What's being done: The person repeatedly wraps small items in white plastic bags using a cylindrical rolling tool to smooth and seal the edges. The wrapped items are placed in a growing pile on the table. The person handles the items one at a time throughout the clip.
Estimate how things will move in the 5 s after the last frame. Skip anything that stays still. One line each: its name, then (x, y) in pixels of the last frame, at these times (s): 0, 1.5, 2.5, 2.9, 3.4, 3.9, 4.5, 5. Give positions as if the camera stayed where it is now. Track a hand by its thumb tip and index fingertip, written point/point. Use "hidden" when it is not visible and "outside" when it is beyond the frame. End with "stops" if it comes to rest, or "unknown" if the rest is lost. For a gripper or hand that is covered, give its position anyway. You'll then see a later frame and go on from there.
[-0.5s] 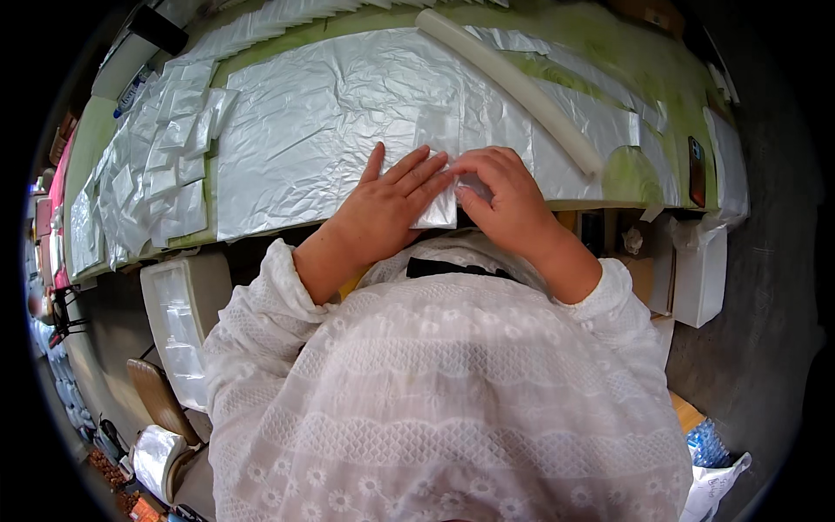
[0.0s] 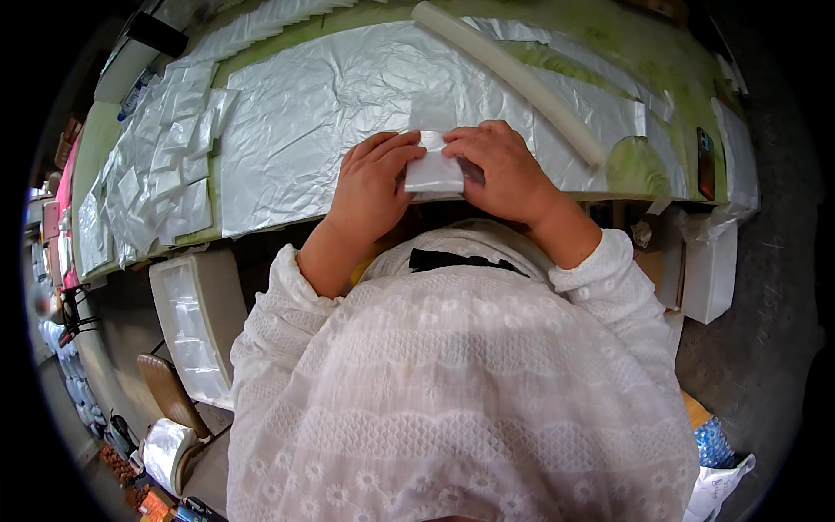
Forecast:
small folded white plastic bag: (433, 163) (430, 227) outside outside outside outside stops
long white cylindrical roller: (517, 77) (517, 77) (517, 77) (517, 77) (517, 77) (517, 77) (485, 115) (508, 121)
flat white plastic bag with handles: (389, 104) (389, 104) (389, 104) (389, 104) (389, 104) (389, 104) (389, 104) (478, 107)
row of folded white plastic bags: (267, 18) (267, 18) (267, 18) outside (280, 8) outside stops
left hand: (407, 177)/(418, 151) (419, 232)/(419, 204) (403, 193)/(411, 175) (414, 198)/(421, 181) (416, 199)/(420, 176) (408, 189)/(409, 162) (519, 171)/(510, 123) (553, 180)/(567, 154)
right hand: (465, 172)/(453, 156) (448, 223)/(426, 185) outside outside outside (496, 60)/(493, 19) (502, 208)/(510, 159) (530, 222)/(525, 209)

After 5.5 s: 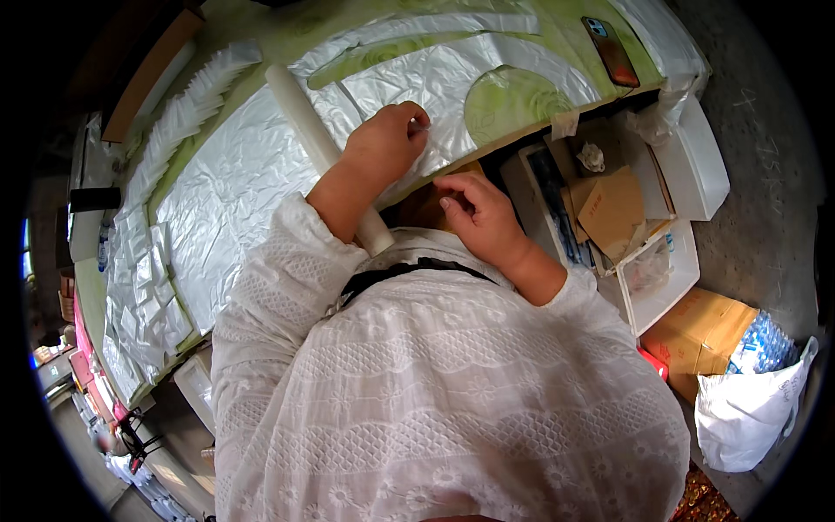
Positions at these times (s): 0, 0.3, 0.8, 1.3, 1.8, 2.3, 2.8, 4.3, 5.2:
long white cylindrical roller: (326, 153) (326, 153) (326, 153) (326, 153) (326, 153) (302, 167) (290, 171) (251, 208) (249, 209)
flat white plastic bag with handles: (350, 128) (351, 123) (401, 126) (396, 107) (353, 122) (352, 126) (358, 126) (357, 144) (338, 151)
left hand: (422, 134)/(419, 127) (423, 133)/(420, 127) (392, 100)/(392, 101) (397, 78)/(385, 68) (218, 201)/(209, 191) (316, 187)/(293, 147) (274, 199)/(276, 188) (285, 218)/(274, 196) (285, 216)/(263, 190)
right hand: (445, 203)/(438, 182) (446, 166)/(443, 137) (450, 169)/(448, 138) (416, 88)/(397, 46) (524, 63)/(544, 44) (357, 233)/(339, 218) (358, 234)/(342, 223) (290, 122)/(298, 90) (302, 134)/(280, 98)

